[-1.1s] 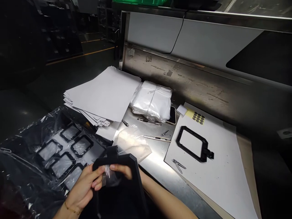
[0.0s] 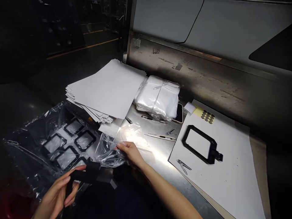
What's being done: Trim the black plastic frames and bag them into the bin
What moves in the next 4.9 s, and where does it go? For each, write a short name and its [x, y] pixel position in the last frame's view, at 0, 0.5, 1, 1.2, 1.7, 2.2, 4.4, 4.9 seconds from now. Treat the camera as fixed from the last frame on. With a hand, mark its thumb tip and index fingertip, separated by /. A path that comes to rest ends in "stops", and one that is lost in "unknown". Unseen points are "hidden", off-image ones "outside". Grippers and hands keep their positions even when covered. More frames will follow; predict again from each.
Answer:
black plastic frame: [90, 192] [95, 192] [92, 195] [90, 196] [89, 191] [97, 181] [69, 174] [73, 170]
clear plastic bag: [118, 149] [109, 148] [102, 161] [102, 165] [82, 169] [88, 166] [49, 170] [63, 167]
left hand: [74, 171]/[84, 165] [92, 168]/[88, 147] [79, 168]/[85, 163] [74, 172]/[79, 170] [68, 186]/[75, 185] [76, 185]/[80, 190] unknown
right hand: [116, 144]/[116, 150] [105, 164]/[99, 162] [115, 187]/[109, 181] [106, 199]/[100, 191] [100, 178]/[107, 161] [108, 170]/[112, 156] [83, 147]/[75, 151] [84, 174]/[84, 176]

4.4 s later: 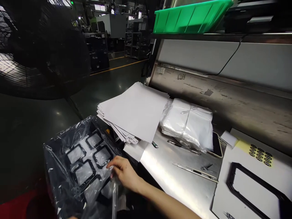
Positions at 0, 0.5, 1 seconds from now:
black plastic frame: [100, 198] [97, 192] [118, 186]
clear plastic bag: [101, 193] [99, 193] [117, 186]
right hand: [113, 168]/[106, 171] [112, 200]/[113, 204] [118, 166]/[116, 167]

